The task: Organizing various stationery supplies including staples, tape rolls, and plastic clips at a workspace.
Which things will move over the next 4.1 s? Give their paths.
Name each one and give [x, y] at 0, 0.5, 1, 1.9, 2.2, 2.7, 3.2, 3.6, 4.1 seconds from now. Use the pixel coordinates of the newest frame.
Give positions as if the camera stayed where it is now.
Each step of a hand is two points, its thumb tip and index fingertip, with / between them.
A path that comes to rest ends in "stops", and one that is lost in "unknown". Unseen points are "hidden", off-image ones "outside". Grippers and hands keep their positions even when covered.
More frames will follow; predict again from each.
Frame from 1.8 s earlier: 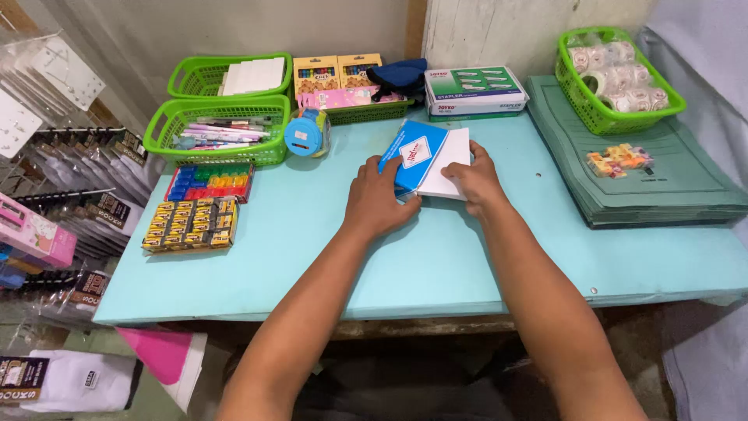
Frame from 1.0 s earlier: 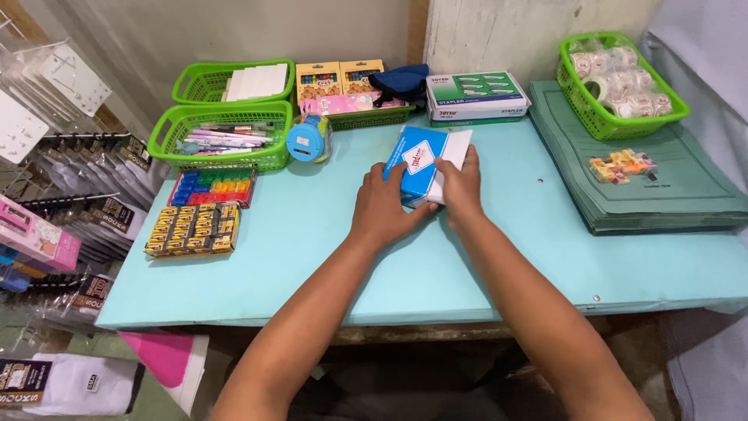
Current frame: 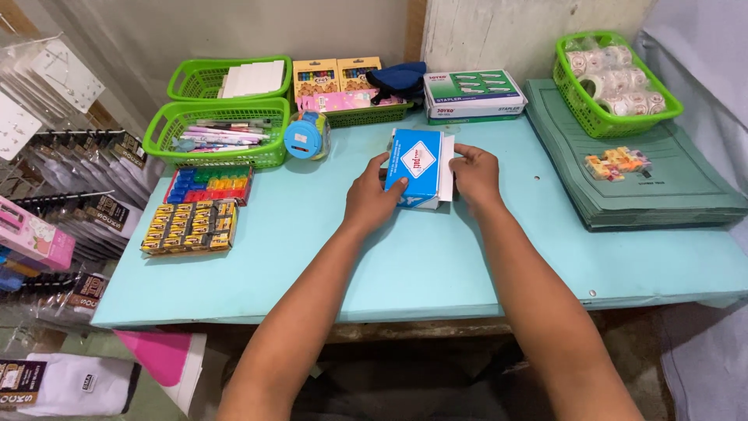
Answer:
blue and white Merpati box: [417, 166] [417, 164] [420, 177] [424, 175] stops
left hand: [405, 182]/[387, 154] [441, 215]/[402, 159] [402, 187]/[405, 172] [415, 198]/[414, 164] [411, 193]/[411, 173] [412, 193]/[412, 173] [410, 188]/[413, 171] [411, 191]/[415, 149] [410, 191]/[414, 150]
right hand: [451, 162]/[451, 147] [445, 159]/[440, 153] [441, 158]/[444, 140] [435, 159]/[449, 160] [435, 158]/[447, 159] [440, 154]/[447, 154] [444, 161]/[447, 154] [446, 161]/[441, 153] [450, 157]/[446, 147]

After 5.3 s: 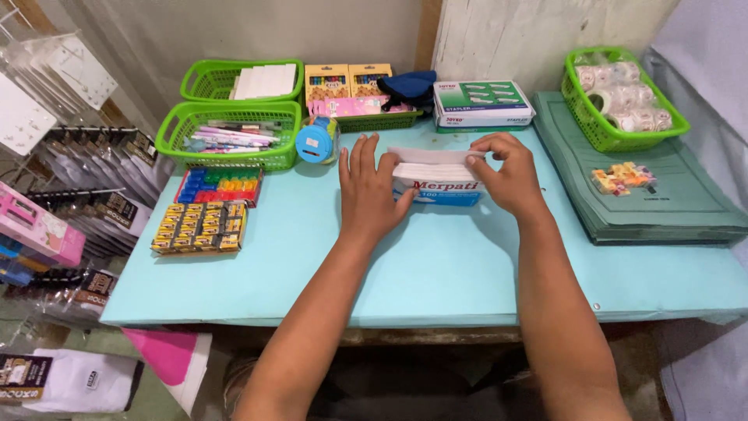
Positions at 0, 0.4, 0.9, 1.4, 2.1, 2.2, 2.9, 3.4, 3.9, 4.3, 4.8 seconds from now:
blue and white Merpati box: [439, 181] [432, 174] [423, 166] [420, 159] [464, 70] [462, 73] [478, 65] stops
green plastic basket: [622, 103] [622, 103] [622, 103] [622, 103] [622, 103] [622, 103] [616, 97] [607, 109] [455, 160] [412, 165] [403, 161]
left hand: [413, 192]/[395, 161] [414, 188]/[394, 157] [412, 193]/[396, 142] [414, 184]/[393, 145] [417, 172]/[404, 151] [418, 175]/[404, 154] [416, 177]/[405, 154] [412, 168]/[399, 156] [340, 149]/[348, 142] [352, 168]/[346, 155] [340, 161]/[332, 144]
right hand: [470, 159]/[475, 153] [459, 157]/[462, 145] [428, 193]/[436, 141] [441, 181]/[434, 156] [480, 78]/[472, 60] [479, 81]/[471, 61] [581, 130]/[585, 109] [600, 134]/[602, 126] [481, 200]/[481, 187] [455, 190]/[457, 165] [455, 170]/[470, 141]

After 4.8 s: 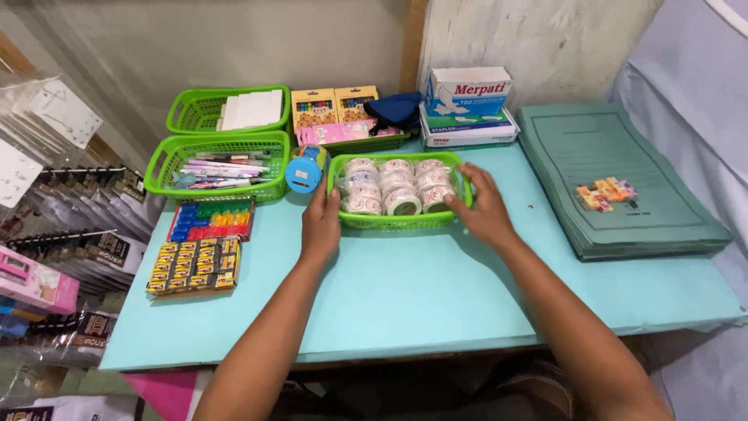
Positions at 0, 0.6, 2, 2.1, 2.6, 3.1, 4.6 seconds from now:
wrapped white tape roll: [437, 198] [437, 198] [431, 187] [433, 189] [472, 208] stops
wrapped white tape roll: [434, 182] [434, 182] hidden hidden [496, 150] [469, 176] [468, 179]
wrapped white tape roll: [430, 168] [430, 168] [430, 168] [430, 168] [430, 168] [430, 168] [497, 169]
left hand: [336, 192]/[327, 174] [371, 214]/[362, 189] [372, 213]/[363, 196] stops
right hand: [450, 196]/[463, 166] [443, 200]/[447, 182] [440, 195]/[439, 175] [438, 200]/[444, 178] [509, 147]/[508, 146] [474, 173]/[484, 174] [503, 162]/[520, 160]

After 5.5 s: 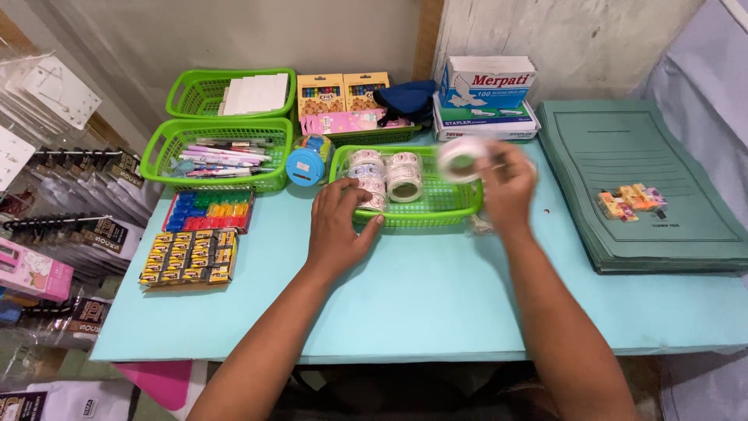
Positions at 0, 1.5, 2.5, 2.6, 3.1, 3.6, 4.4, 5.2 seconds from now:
green plastic basket: [407, 187] [397, 206] [405, 256] [405, 263] [408, 252] [410, 251] [413, 249] [409, 243]
wrapped white tape roll: [463, 159] [534, 212] stops
wrapped white tape roll: [404, 184] [397, 201] [445, 144] [434, 162] [434, 140] [453, 165] hidden [448, 160]
wrapped white tape roll: [404, 164] [391, 184] [438, 154] [423, 171] [395, 156] stops
wrapped white tape roll: [366, 160] [366, 160] [366, 160] [366, 160] [366, 160] [366, 160] [394, 169] [426, 181]
tape roll with purple print: [368, 173] [368, 173] [368, 173] [368, 173] [368, 173] [368, 173] [368, 173] [339, 233]
left hand: [379, 219]/[366, 199] [360, 216]/[347, 214] [349, 220]/[359, 192] [354, 224]/[363, 202] [361, 238]/[365, 217] [363, 236]/[363, 213] [368, 210]/[351, 187] [364, 219]/[361, 216]
right hand: [479, 162]/[485, 149] [414, 236]/[407, 162] [447, 150]/[451, 144] [437, 163]/[445, 163] [438, 139]/[435, 147] [444, 161]/[472, 162] [391, 174]/[393, 149] [375, 240]/[372, 216]

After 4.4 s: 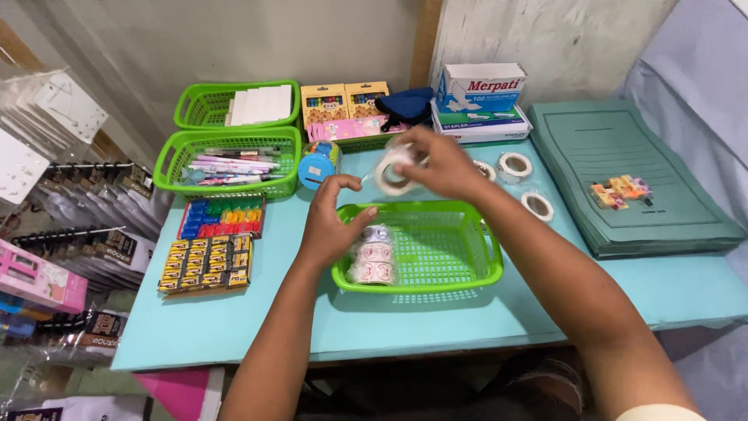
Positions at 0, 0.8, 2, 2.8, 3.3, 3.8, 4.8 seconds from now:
wrapped white tape roll: [397, 172] [433, 184] stops
tape roll with purple print: [375, 235] [371, 229] [391, 185] [402, 185] stops
pair of wrapped white tape rolls: [373, 263] [373, 263] [373, 263] [373, 256] [379, 246] [378, 160] [387, 162]
left hand: [374, 213]/[356, 190] [370, 221]/[366, 219] [358, 194]/[362, 191] [357, 191]/[363, 199] [355, 191]/[362, 197] [361, 196]/[361, 196] [357, 205]/[357, 195]
right hand: [395, 177]/[394, 154] [382, 241]/[377, 218] [391, 173]/[401, 170] [388, 281]/[366, 243] [384, 264]/[379, 233] [381, 158]/[386, 138] [441, 192]/[436, 171]

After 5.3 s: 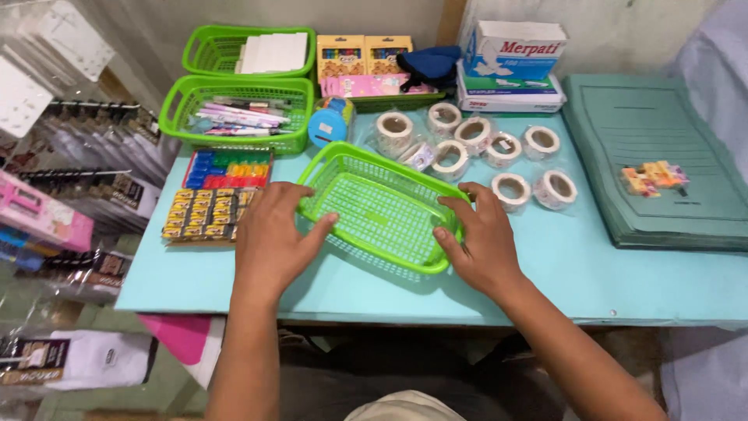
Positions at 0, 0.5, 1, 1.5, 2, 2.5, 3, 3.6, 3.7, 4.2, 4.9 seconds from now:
green plastic basket: [381, 210] [307, 218] [290, 213] [282, 214] stops
wrapped white tape roll: [472, 134] [472, 134] [472, 134] [472, 134] [477, 133] [483, 130] [511, 102] [448, 124] [427, 122] [367, 106] [386, 120]
tape roll with purple print: [418, 156] [418, 156] [418, 156] [418, 156] [414, 153] [415, 137] [461, 158] [452, 182] stops
dark blue cloth: [429, 66] [429, 66] [429, 66] [429, 66] [429, 66] [429, 66] [429, 66] [429, 66] [429, 66] [429, 66] [462, 26]
left hand: [331, 218]/[310, 194] [269, 192]/[270, 169] [281, 179]/[270, 146] [446, 168]/[413, 124] [430, 167]/[413, 140] [427, 142]/[413, 127] [458, 169]/[459, 139] [449, 141]/[431, 112] [421, 126]/[409, 107] [359, 112]/[346, 105] [381, 120]/[366, 108]
right hand: [436, 232]/[442, 201] [364, 306]/[352, 261] [362, 309]/[344, 255] [463, 149]/[486, 113] [470, 152]/[486, 117] [475, 143]/[501, 125] [505, 119]/[534, 104] [455, 143]/[473, 110] [444, 143]/[459, 111] [474, 102]/[485, 88] [474, 31]/[484, 29]

